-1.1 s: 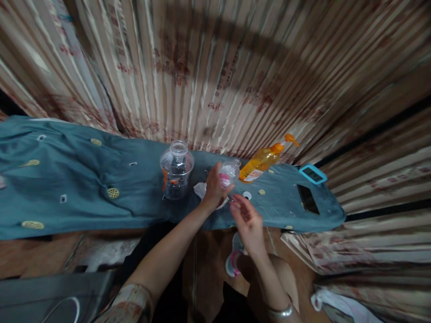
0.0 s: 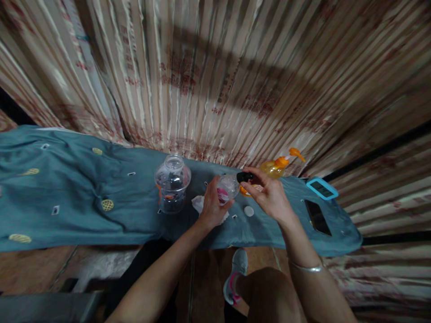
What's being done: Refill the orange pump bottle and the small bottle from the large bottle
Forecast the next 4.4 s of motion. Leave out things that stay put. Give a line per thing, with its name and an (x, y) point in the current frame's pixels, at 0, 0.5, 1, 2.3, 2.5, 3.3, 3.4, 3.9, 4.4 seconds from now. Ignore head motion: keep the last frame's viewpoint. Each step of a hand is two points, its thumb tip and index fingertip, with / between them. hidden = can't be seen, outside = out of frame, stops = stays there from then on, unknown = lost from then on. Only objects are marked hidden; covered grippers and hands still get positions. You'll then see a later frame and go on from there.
small black bottle cap: (243, 177) (239, 172) (238, 175) (238, 175) (236, 176) (237, 175) (236, 175) (235, 173) (229, 171)
right hand: (242, 183)/(240, 172) (229, 180)/(239, 173) (235, 182)/(231, 171) (231, 181)/(231, 173) (229, 181)/(230, 170) (231, 181)/(233, 177) (229, 179)/(237, 179) (225, 177)/(225, 178) (223, 198)/(227, 193)

